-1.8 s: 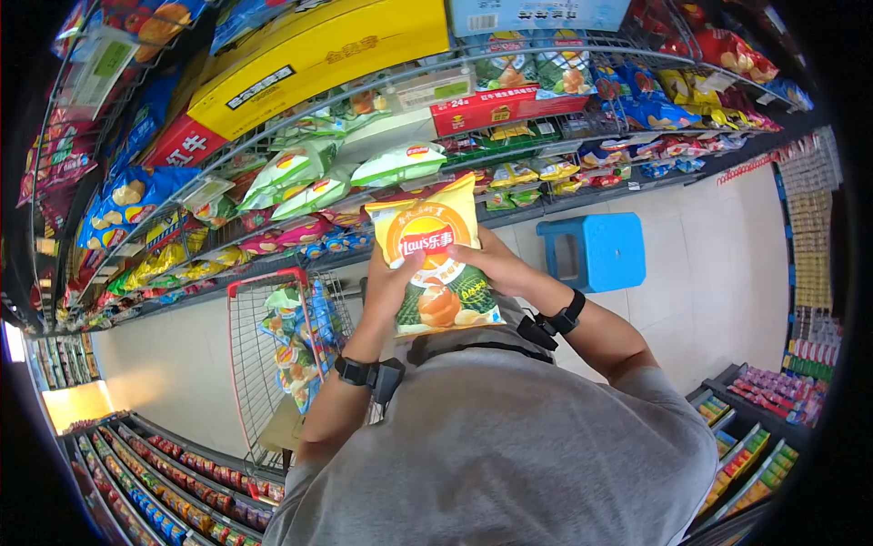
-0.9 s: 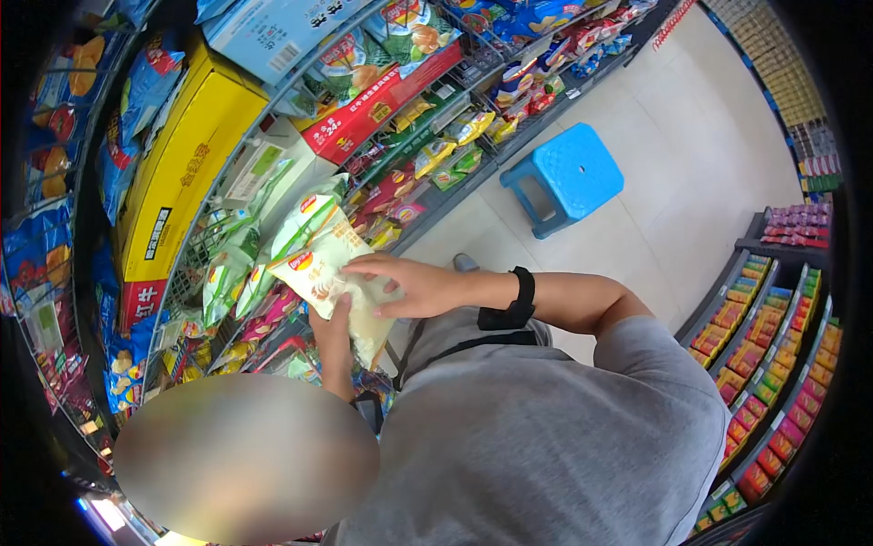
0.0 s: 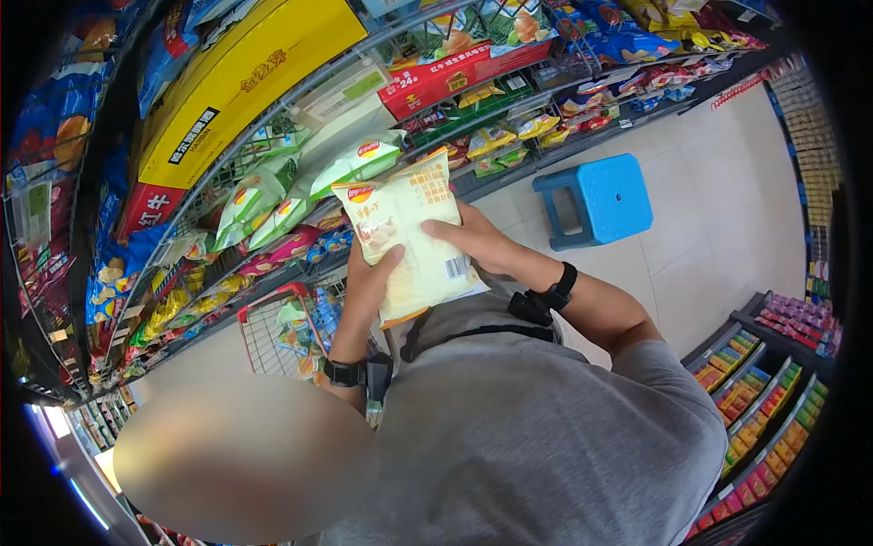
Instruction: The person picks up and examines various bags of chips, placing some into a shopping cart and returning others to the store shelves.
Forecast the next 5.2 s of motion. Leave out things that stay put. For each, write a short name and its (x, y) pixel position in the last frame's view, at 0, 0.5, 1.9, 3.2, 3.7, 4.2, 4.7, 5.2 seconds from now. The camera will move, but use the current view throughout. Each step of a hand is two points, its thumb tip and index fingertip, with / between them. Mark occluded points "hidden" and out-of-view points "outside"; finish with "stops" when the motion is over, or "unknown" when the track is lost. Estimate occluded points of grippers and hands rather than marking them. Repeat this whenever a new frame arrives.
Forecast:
yellow and green Lay's chip bag: (412, 239) (407, 238) (395, 237) (361, 273) (363, 278) (356, 288) (324, 313) (299, 328)
left hand: (399, 247)/(381, 220) (391, 248)/(379, 223) (390, 266)/(376, 255) (346, 277)/(360, 262) (344, 283)/(362, 268) (341, 291)/(357, 278) (320, 318)/(331, 300) (280, 340)/(288, 323)
right hand: (426, 228)/(418, 205) (423, 234)/(412, 205) (415, 265)/(407, 212) (404, 310)/(369, 276) (408, 316)/(372, 284) (401, 322)/(364, 295) (358, 342)/(325, 323) (261, 242)/(236, 203)

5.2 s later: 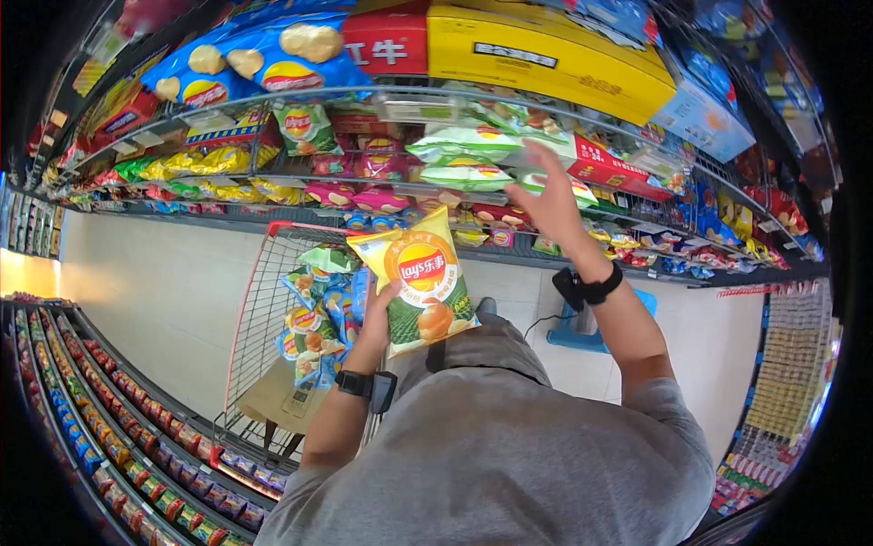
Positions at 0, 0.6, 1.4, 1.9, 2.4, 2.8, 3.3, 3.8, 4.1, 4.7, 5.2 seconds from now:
yellow and green Lay's chip bag: (419, 283) (348, 290) (348, 273) (342, 275) (323, 283) (340, 283) (361, 267) (371, 261) (354, 275) (367, 261) (472, 183)
light green Lay's chip bag: (467, 143) (365, 136) (341, 120) stops
light green Lay's chip bag: (465, 173) (465, 173) (452, 171) (422, 157) (292, 156) (280, 151) (289, 148) stops
light green Lay's chip bag: (573, 192) (573, 192) (573, 192) (573, 192) (573, 192) (573, 192) (520, 180) (488, 163) (360, 159) (354, 152) (354, 152)
left hand: (395, 283)/(397, 270) (323, 296)/(331, 282) (322, 276)/(334, 264) (317, 277)/(327, 264) (299, 290)/(305, 274) (316, 288)/(322, 273) (338, 266)/(346, 251) (348, 261)/(355, 245) (329, 277)/(336, 262) (343, 266)/(350, 247) (448, 197)/(451, 159)
right hand: (512, 188)/(526, 141) (397, 121)/(404, 115) (460, 193)/(455, 159) (431, 162)/(426, 144) (293, 151)/(282, 138) (285, 146)/(275, 130) (499, 192)/(498, 162) (501, 157)/(497, 150) (377, 149)/(369, 144) (378, 238)/(376, 212) (492, 203)/(501, 165)

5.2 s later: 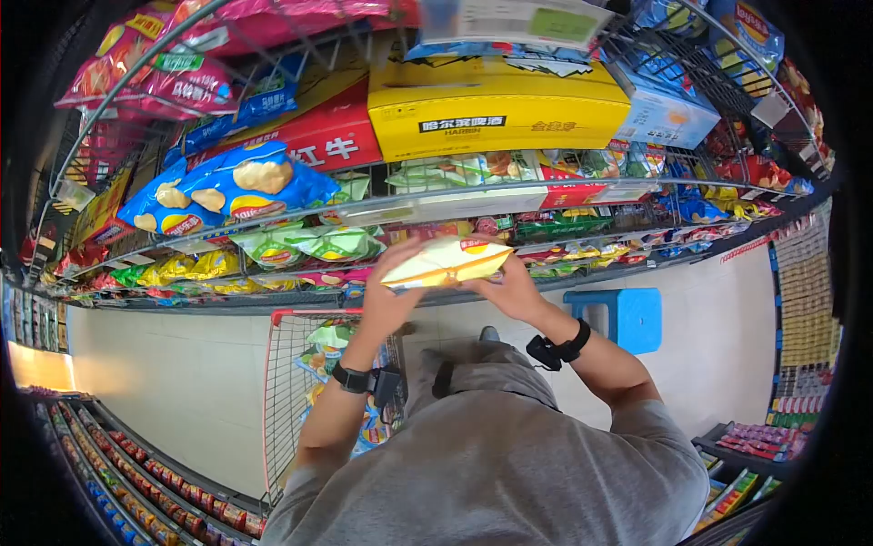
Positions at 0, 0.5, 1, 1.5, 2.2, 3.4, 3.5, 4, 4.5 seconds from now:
yellow and green Lay's chip bag: (446, 263) (433, 237) (429, 244) stops
left hand: (426, 283)/(421, 248) (404, 248)/(399, 234) (351, 394)/(351, 390) (341, 446)/(344, 444) (332, 425)/(329, 424) (338, 421)/(344, 425) (337, 419)/(345, 426) (340, 416)/(339, 414) (334, 421)/(336, 422)
right hand: (467, 282)/(469, 243) (472, 242)/(465, 225) (494, 284)/(482, 278) unknown

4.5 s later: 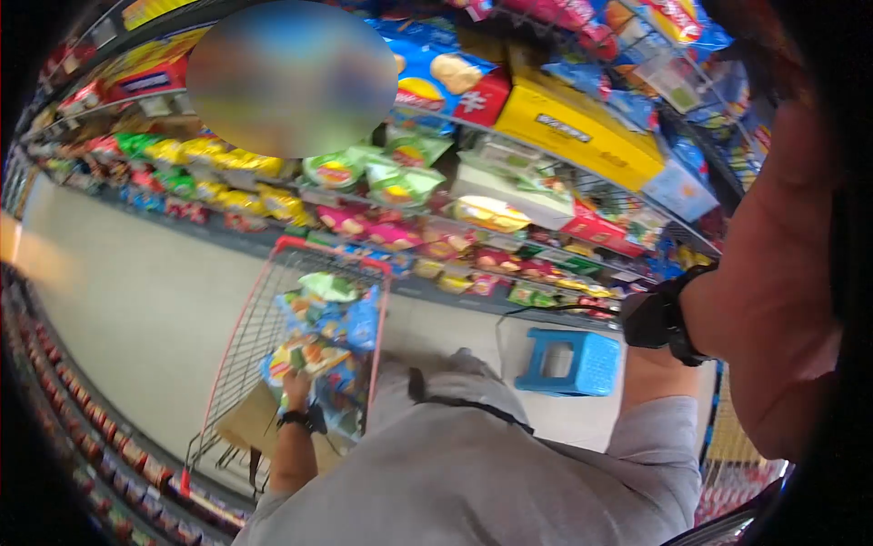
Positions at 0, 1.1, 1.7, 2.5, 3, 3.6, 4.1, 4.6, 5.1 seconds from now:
yellow and green Lay's chip bag: (306, 360) (593, 282) (547, 285) (486, 289) (461, 245) (490, 277) (476, 271) (474, 273) (479, 266)
left hand: (304, 372)/(303, 374) (574, 338)/(573, 313) (556, 282)/(538, 256) (479, 285)/(458, 253) (478, 273)/(449, 235) (490, 279)/(472, 238) (466, 244)/(449, 225) (468, 271)/(456, 255) (468, 280)/(452, 254)

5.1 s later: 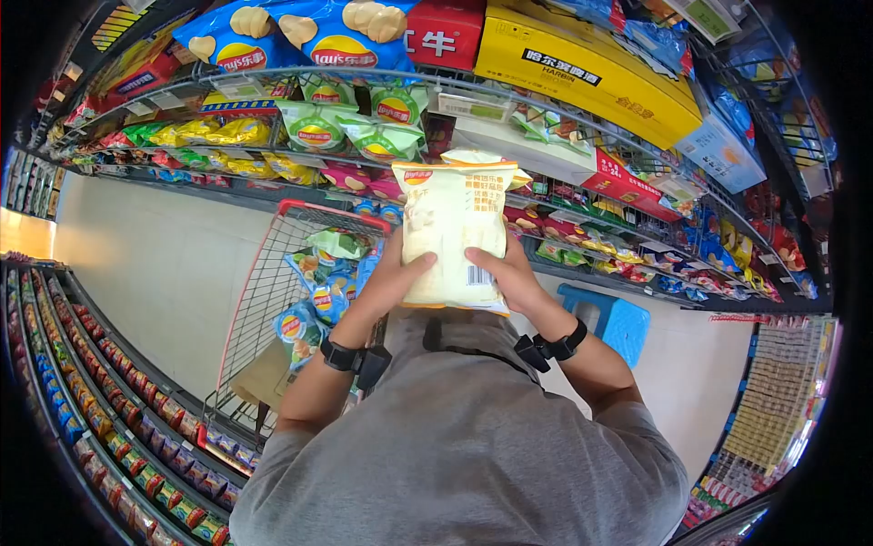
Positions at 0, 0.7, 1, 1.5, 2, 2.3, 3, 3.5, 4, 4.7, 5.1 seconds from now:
yellow and green Lay's chip bag: (456, 236) (489, 232) (553, 261) (610, 223) (577, 197) (572, 194) stops
blue lime Lay's chip bag: hidden hidden hidden hidden hidden hidden (347, 302) (347, 302) (346, 307) (348, 270) (536, 307)
left hand: (433, 255)/(422, 223) (506, 253)/(482, 224) (555, 263)/(542, 238) (614, 237)/(604, 206) (562, 206)/(559, 199) (560, 207)/(563, 193) (371, 316)/(369, 311) (357, 339)/(351, 334) (346, 340)/(342, 343) (346, 306)/(344, 301) (554, 295)/(558, 288)
right hand: (469, 251)/(469, 224) (555, 310)/(546, 258) (604, 269)/(599, 230) (637, 245)/(638, 216) (607, 219)/(603, 208) (603, 210)/(599, 200) (454, 268)/(449, 264) (366, 301)/(362, 296) (389, 286)/(385, 282) (448, 287)/(441, 274) (586, 314)/(569, 268)

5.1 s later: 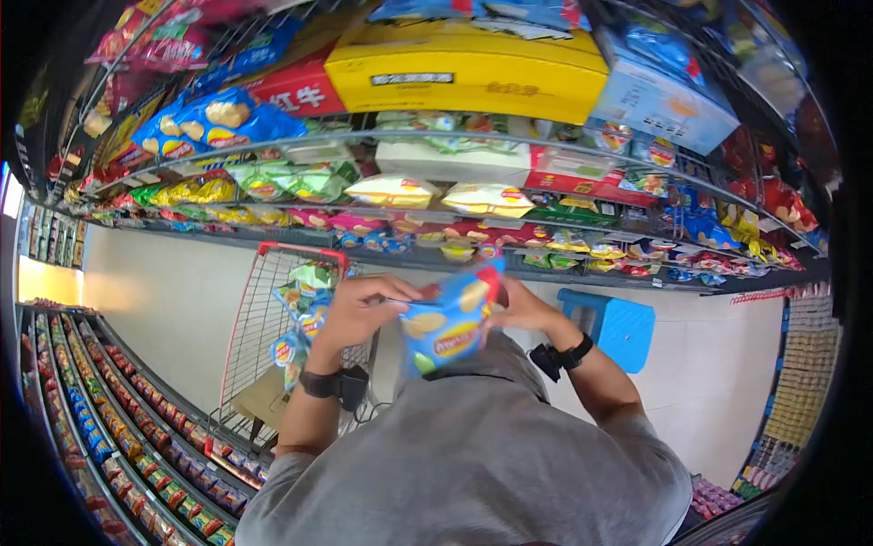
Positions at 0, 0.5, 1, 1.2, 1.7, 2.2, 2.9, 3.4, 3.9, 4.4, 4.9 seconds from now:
blue lime Lay's chip bag: (450, 322) (540, 302) (524, 313) (518, 315) (519, 299) (515, 295) (490, 260) (529, 311) (523, 301) (521, 284) (537, 266)
left hand: (404, 310)/(409, 303) (561, 307)/(553, 249) (538, 311)/(524, 281) (531, 305)/(518, 280) (532, 302)/(516, 275) (523, 296)/(512, 277) (519, 297)/(489, 261) (531, 346)/(524, 301) (529, 323)/(523, 290) (535, 289)/(520, 266) (535, 289)/(520, 253)
right hand: (483, 328)/(470, 280) (569, 311)/(571, 282) (561, 312)/(559, 291) (558, 311)/(555, 287) (560, 299)/(546, 287) (555, 310)/(539, 295) (552, 336)/(553, 290) (592, 305)/(584, 288) (592, 310)/(574, 265) (566, 290)/(551, 279) (570, 298)/(575, 262)

